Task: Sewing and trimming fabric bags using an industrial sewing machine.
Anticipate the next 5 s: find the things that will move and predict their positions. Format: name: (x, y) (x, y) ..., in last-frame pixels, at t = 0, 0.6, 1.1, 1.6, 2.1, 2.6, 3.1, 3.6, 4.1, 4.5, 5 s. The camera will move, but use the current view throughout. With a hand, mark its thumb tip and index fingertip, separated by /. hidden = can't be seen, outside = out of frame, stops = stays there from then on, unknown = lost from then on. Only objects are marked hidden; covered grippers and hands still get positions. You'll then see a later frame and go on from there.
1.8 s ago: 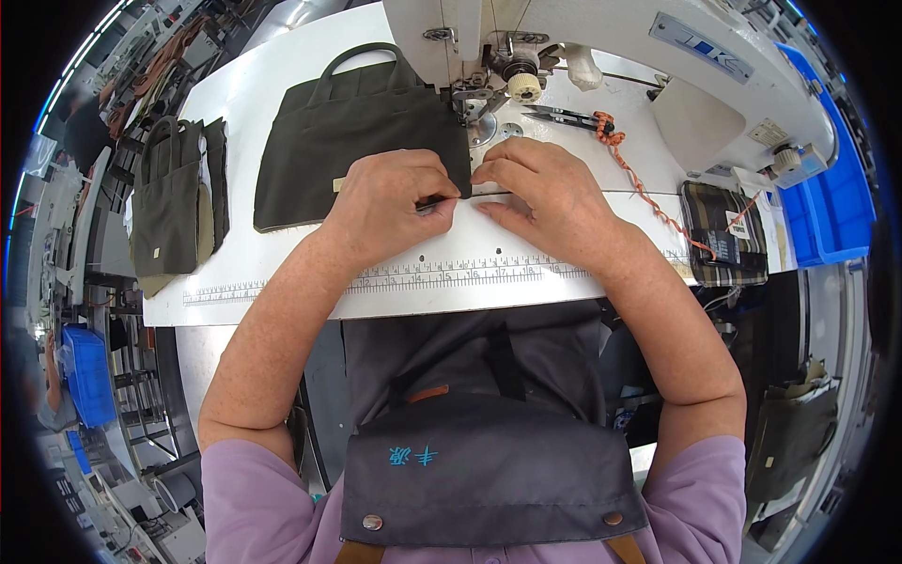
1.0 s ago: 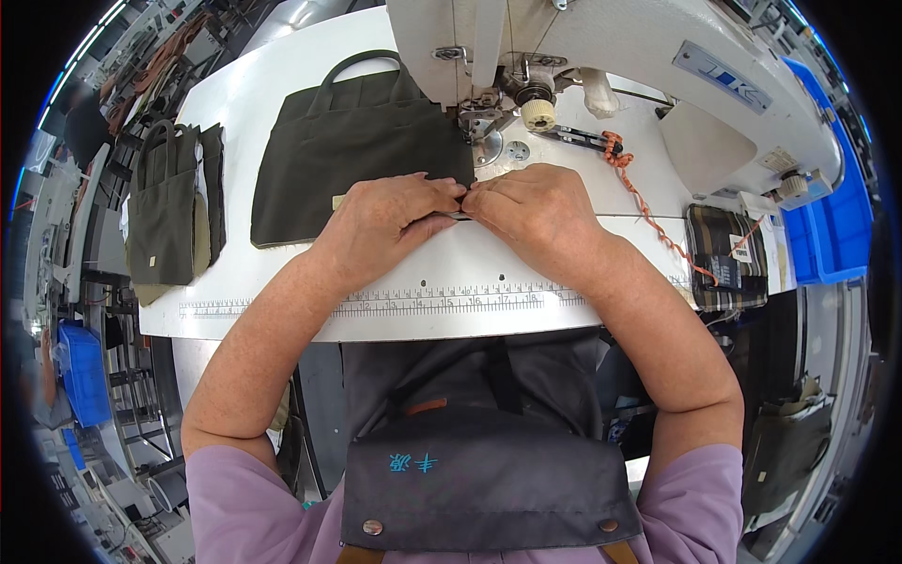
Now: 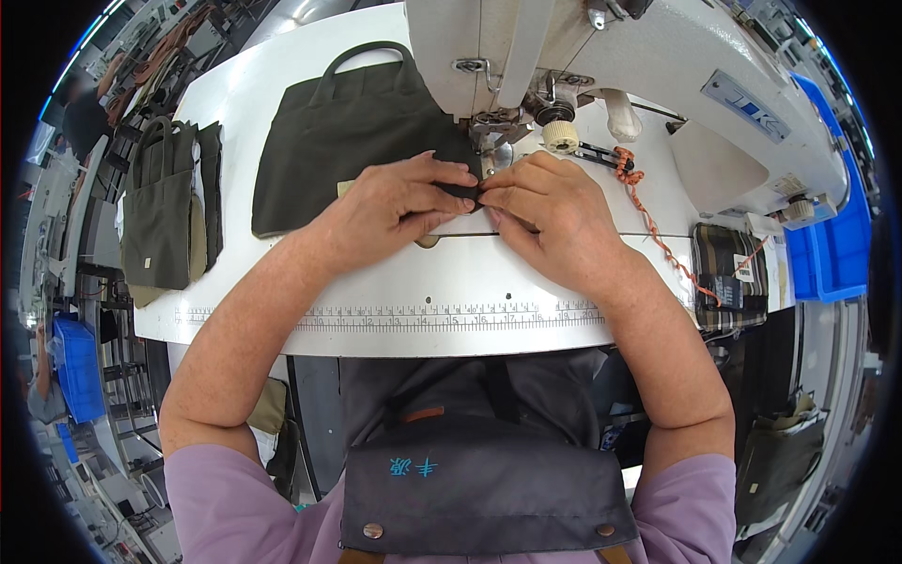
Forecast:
dark olive fabric bag with handles: (364, 138) (347, 115) (341, 124) (346, 250) (349, 248) (364, 253) (365, 260) (380, 273) stops
left hand: (445, 216)/(468, 203) (446, 162)/(466, 154) (433, 153)/(438, 123) (455, 233)/(448, 163) (453, 220)/(470, 164) (476, 220)/(471, 157) (497, 244)/(473, 166) (435, 371)/(466, 339) (445, 363)/(457, 351) (447, 366)/(452, 356) (459, 382)/(466, 366)
right hand: (497, 216)/(494, 205) (495, 199)/(491, 163) (492, 197)/(492, 165) (491, 193)/(487, 164) (494, 192)/(491, 162) (496, 190)/(494, 166) (529, 261)/(525, 246) (471, 364)/(466, 355) (453, 359)/(459, 374) (453, 365)/(448, 373) (458, 371)/(458, 381)

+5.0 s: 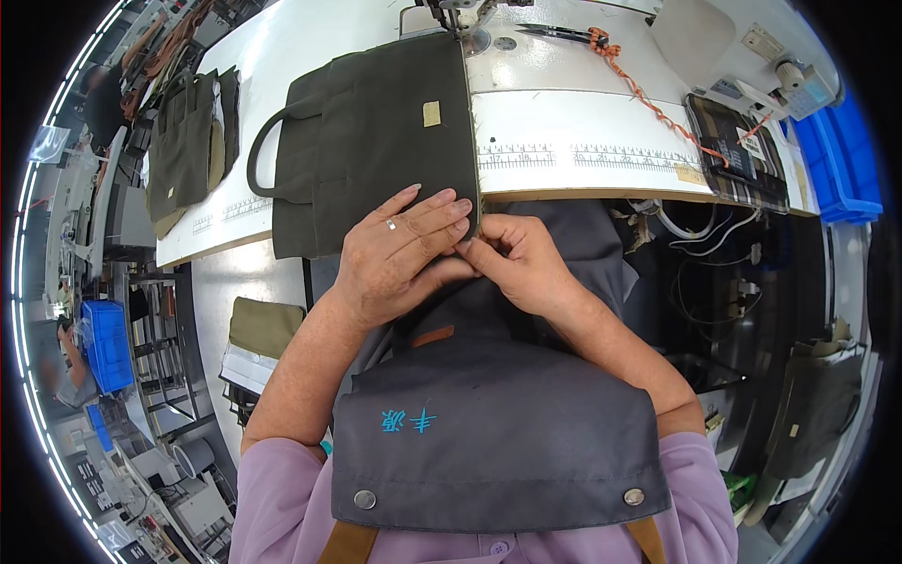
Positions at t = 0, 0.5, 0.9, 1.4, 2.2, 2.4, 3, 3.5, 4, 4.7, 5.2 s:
dark olive fabric bag with handles: (376, 141) (373, 145) (369, 137) (370, 137) (369, 141) (370, 141) (372, 139) (376, 117) (376, 69) (359, 29) (346, 52)
left hand: (459, 252)/(463, 227) (445, 241)/(463, 224) (371, 220)/(390, 184) (358, 224)/(395, 189) (438, 232)/(451, 213) (439, 234)/(451, 215) (434, 255)/(454, 214) (416, 227)/(464, 194) (405, 152)/(469, 135) (387, 69)/(452, 52) (406, 85)/(452, 51)
right hand: (458, 242)/(460, 258) (500, 230)/(491, 203) (485, 225)/(479, 209) (482, 234)/(488, 229) (487, 225)/(474, 206) (486, 218)/(476, 202) (495, 232)/(499, 229) (500, 207)/(503, 202) (499, 136)/(494, 122) (488, 74)/(478, 58) (491, 74)/(476, 54)

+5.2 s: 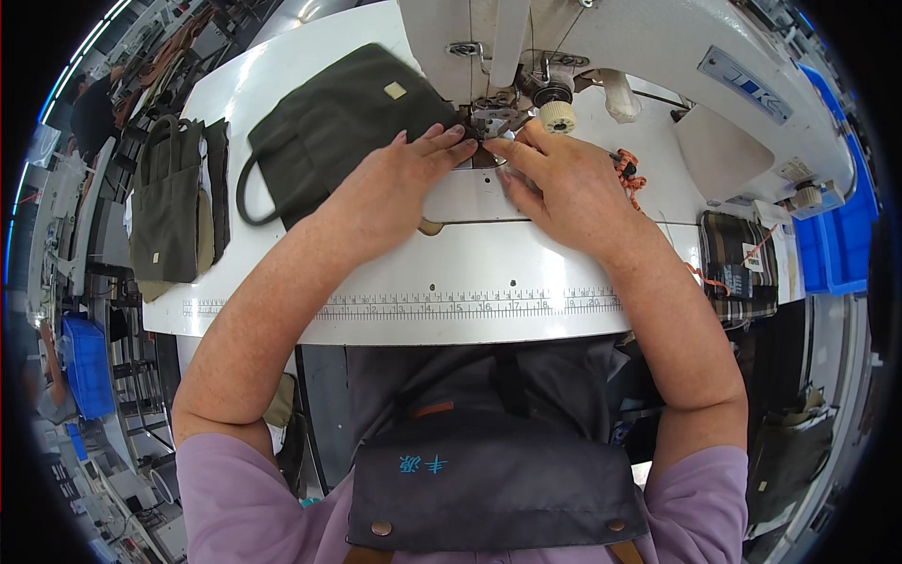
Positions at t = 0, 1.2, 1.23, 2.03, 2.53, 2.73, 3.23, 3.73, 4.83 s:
dark olive fabric bag with handles: (352, 134) (372, 248) (373, 247) (376, 247) (377, 238) (380, 236) (383, 235) (383, 233) (372, 207)
black thread snips on orange cord: hidden hidden hidden hidden (540, 158) (542, 166) (528, 205) (522, 219) (520, 201)
left hand: (418, 182)/(470, 144) (482, 222)/(478, 160) (479, 218)/(478, 159) (501, 233)/(475, 182) (472, 219)/(450, 216) (481, 222)/(457, 220) (458, 208)/(449, 210) (465, 218)/(461, 208) (460, 212)/(480, 184)
right hand: (510, 177)/(496, 150) (512, 176)/(497, 153) (512, 177)/(497, 153) (526, 173)/(525, 156) (553, 154)/(552, 144) (545, 151)/(535, 137) (517, 201)/(512, 178) (516, 218)/(509, 208) (517, 213)/(500, 175)

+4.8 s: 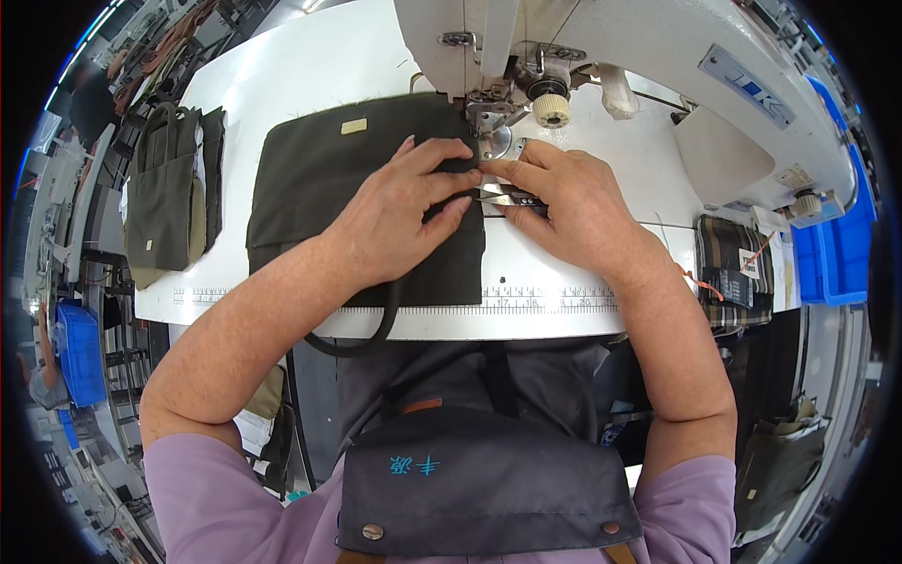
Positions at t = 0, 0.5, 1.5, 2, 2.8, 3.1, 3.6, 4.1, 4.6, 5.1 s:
dark olive fabric bag with handles: (364, 200) (367, 166) (366, 137) (354, 131) (344, 246) (341, 244) (324, 271) (195, 450) (211, 479) (164, 463)
black thread snips on orange cord: (513, 197) (522, 176) (514, 197) (536, 170) (541, 163) (549, 161) (550, 139) (563, 143) (571, 123) (582, 117)
left hand: (453, 207)/(473, 180) (462, 166)/(479, 152) (454, 162)/(463, 135) (435, 157)/(453, 126) (413, 313)/(422, 287) (420, 332)/(427, 284) (281, 379)/(251, 369) (127, 484)/(152, 483) (165, 511)/(188, 511) (144, 494)/(157, 493)
right hand: (510, 210)/(495, 171) (529, 193)/(509, 160) (515, 206)/(492, 157) (532, 179)/(520, 152) (531, 159)/(531, 132) (532, 156)/(535, 129) (538, 138)/(543, 113) (551, 136)/(551, 119) (558, 120)/(559, 100) (567, 111)/(563, 97)

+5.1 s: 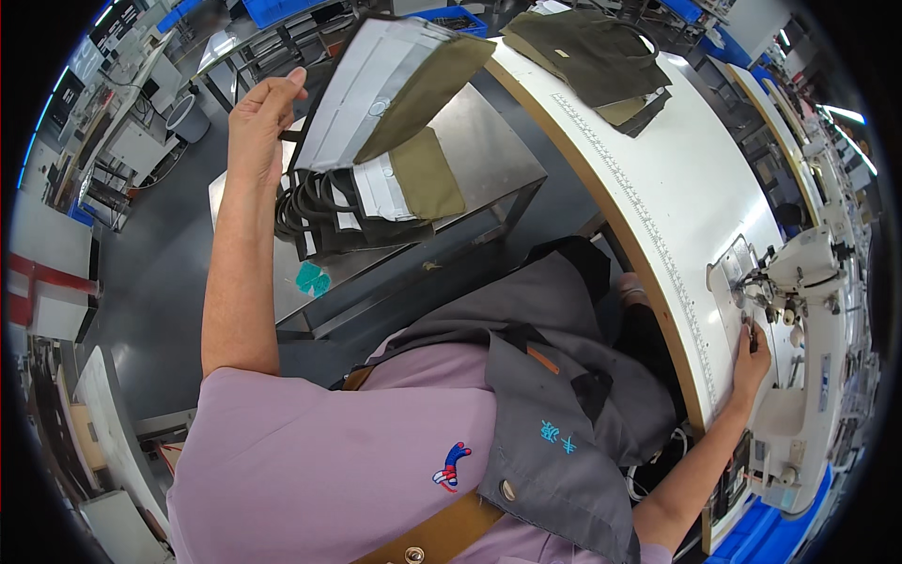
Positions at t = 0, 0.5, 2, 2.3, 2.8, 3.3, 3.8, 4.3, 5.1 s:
dark olive fabric bag with handles: (388, 96) (403, 145) (388, 178) (463, 178) stops
dark olive fabric bag with handles: (589, 56) (589, 56) (589, 56) (589, 56) (589, 56) (583, 50) (569, 46) (533, 22) (672, 226)
black thread snips on orange cord: (751, 336) (753, 345) (741, 347) (738, 346) (734, 344) (746, 361) (754, 352) stops
left hand: (295, 68)/(297, 89) (387, 75)/(367, 99) (344, 126)/(328, 108) (586, 86)/(580, 68) (647, 91)/(621, 67) (643, 88)/(626, 76) (610, 39)/(598, 46) outside (685, 258)/(705, 230)
right hand: (746, 326)/(748, 319) (746, 338)/(749, 329) (739, 342)/(744, 331) (736, 342)/(742, 329) (728, 344)/(738, 328) (747, 351)/(755, 344) (630, 169)/(637, 134) (578, 96)/(595, 73) (641, 411)/(643, 402)

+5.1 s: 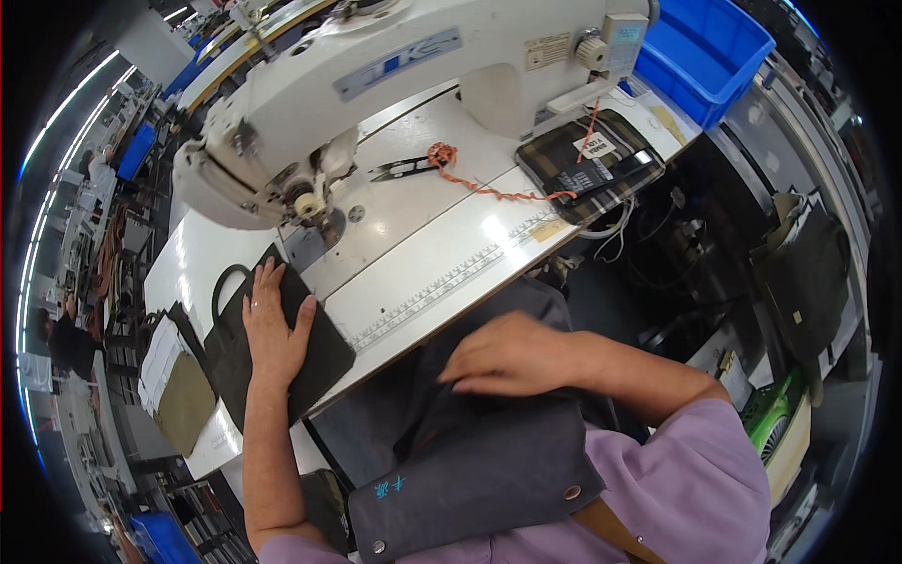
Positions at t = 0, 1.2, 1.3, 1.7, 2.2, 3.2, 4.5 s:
left hand: (309, 300)/(280, 267) (288, 293)/(264, 267) (290, 291)/(267, 265) (291, 290)/(268, 262) (290, 296)/(266, 269) (290, 299)/(269, 269) (325, 296)/(306, 279)
right hand: (465, 391)/(456, 383) (642, 174)/(660, 152) (641, 180)/(658, 157) (646, 197)/(662, 176) (614, 180)/(635, 156) (652, 171)/(681, 154) (392, 296)/(367, 275)

